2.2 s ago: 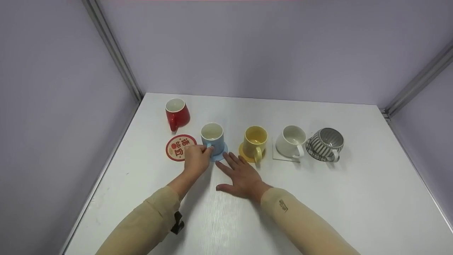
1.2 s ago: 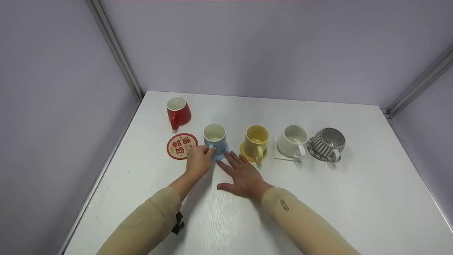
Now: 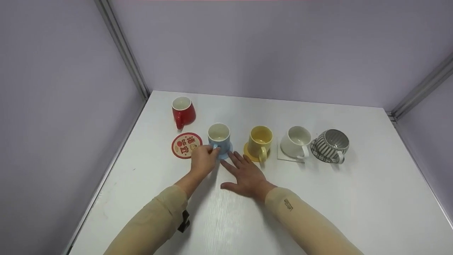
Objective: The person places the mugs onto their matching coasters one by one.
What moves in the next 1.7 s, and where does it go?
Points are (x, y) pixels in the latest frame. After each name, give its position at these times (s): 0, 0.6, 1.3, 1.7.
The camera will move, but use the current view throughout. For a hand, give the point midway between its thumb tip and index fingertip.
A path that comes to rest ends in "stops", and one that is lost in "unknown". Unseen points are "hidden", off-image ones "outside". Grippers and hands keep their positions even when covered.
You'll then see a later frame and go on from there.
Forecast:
left hand: (217, 152) (203, 137) (174, 118) (173, 114)
right hand: (220, 172) (220, 173) (215, 188) (191, 190)

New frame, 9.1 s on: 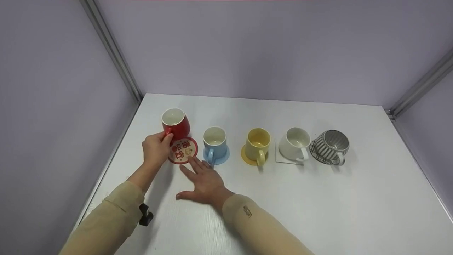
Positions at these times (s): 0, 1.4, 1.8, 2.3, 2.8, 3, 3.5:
red mug: (176, 124) (177, 138) (178, 139) stops
left hand: (171, 133) (171, 147) (171, 149) stops

